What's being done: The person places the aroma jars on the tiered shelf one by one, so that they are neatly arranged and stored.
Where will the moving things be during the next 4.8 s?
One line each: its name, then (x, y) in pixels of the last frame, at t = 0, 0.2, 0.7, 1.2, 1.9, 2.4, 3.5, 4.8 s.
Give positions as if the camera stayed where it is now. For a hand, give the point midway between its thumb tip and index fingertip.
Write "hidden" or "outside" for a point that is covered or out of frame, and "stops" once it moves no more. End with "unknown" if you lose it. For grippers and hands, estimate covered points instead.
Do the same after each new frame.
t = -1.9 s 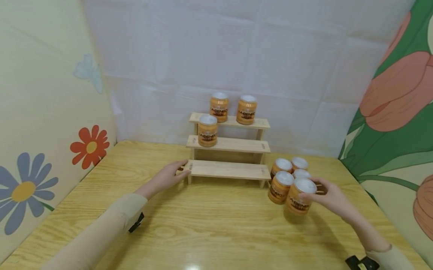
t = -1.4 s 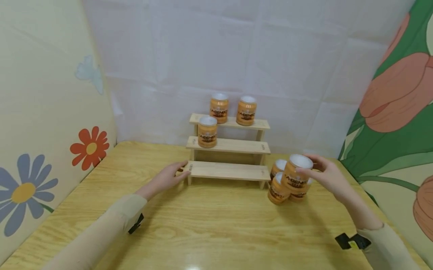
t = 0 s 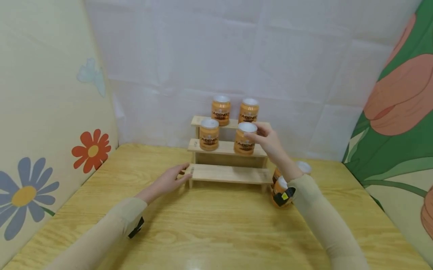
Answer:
orange aroma jar: (246, 139) (240, 139) (233, 139) stops
right hand: (233, 128) (228, 127) (222, 128) (221, 125) (221, 127) (227, 131) (256, 151) (268, 178)

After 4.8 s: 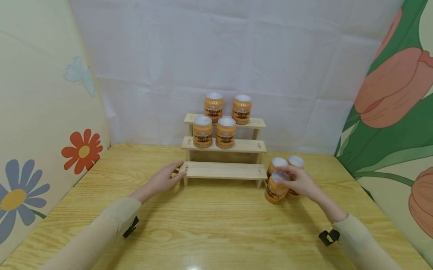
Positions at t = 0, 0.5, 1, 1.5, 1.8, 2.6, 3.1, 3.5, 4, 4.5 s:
orange aroma jar: (277, 187) (275, 191) (276, 192) (276, 192) (275, 192) (272, 178) (266, 157) (261, 144) (254, 139) (252, 137)
right hand: (262, 174) (260, 177) (263, 180) (261, 183) (260, 183) (258, 168) (255, 146) (248, 133) (241, 127) (238, 126)

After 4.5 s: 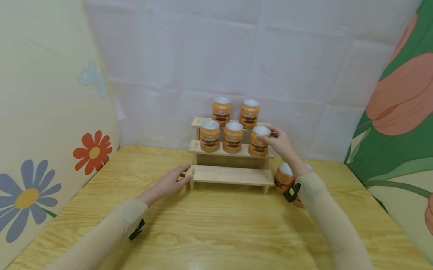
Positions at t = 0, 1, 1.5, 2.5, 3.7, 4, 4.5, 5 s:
orange aroma jar: (298, 195) (298, 195) (298, 195) (298, 195) (297, 194) (298, 195) (296, 194) (290, 191)
right hand: (245, 130) (243, 129) (249, 132) (282, 162) (288, 178) (287, 183) (284, 186) (278, 177)

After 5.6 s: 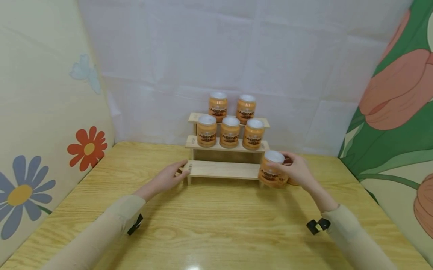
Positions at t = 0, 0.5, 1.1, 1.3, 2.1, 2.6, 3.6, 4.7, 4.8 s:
orange aroma jar: (271, 168) (250, 163) (228, 159) (221, 159) (206, 161) stops
right hand: (258, 158) (236, 152) (214, 149) (208, 149) (193, 150) (192, 149) (215, 154) (263, 157) (264, 157)

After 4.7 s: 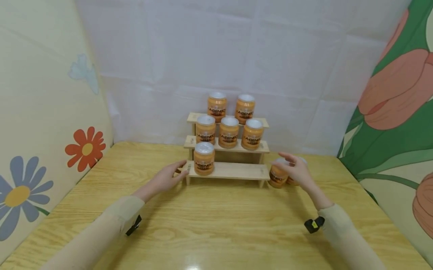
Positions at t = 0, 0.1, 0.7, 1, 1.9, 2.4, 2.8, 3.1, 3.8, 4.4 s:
orange aroma jar: (279, 174) (279, 174) (279, 176) (280, 178) (280, 181) (279, 182) (280, 178) (282, 170) (253, 160) (235, 161)
right hand: (262, 157) (263, 157) (265, 162) (266, 166) (266, 171) (266, 172) (267, 168) (267, 160) (239, 150) (222, 151)

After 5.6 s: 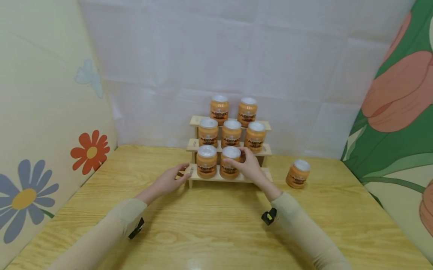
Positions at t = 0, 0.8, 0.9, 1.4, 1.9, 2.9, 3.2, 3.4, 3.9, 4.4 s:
right hand: (216, 154) (232, 153) (236, 153) (257, 150) (277, 151) (285, 164) (284, 165) (283, 166) (281, 166) (279, 161)

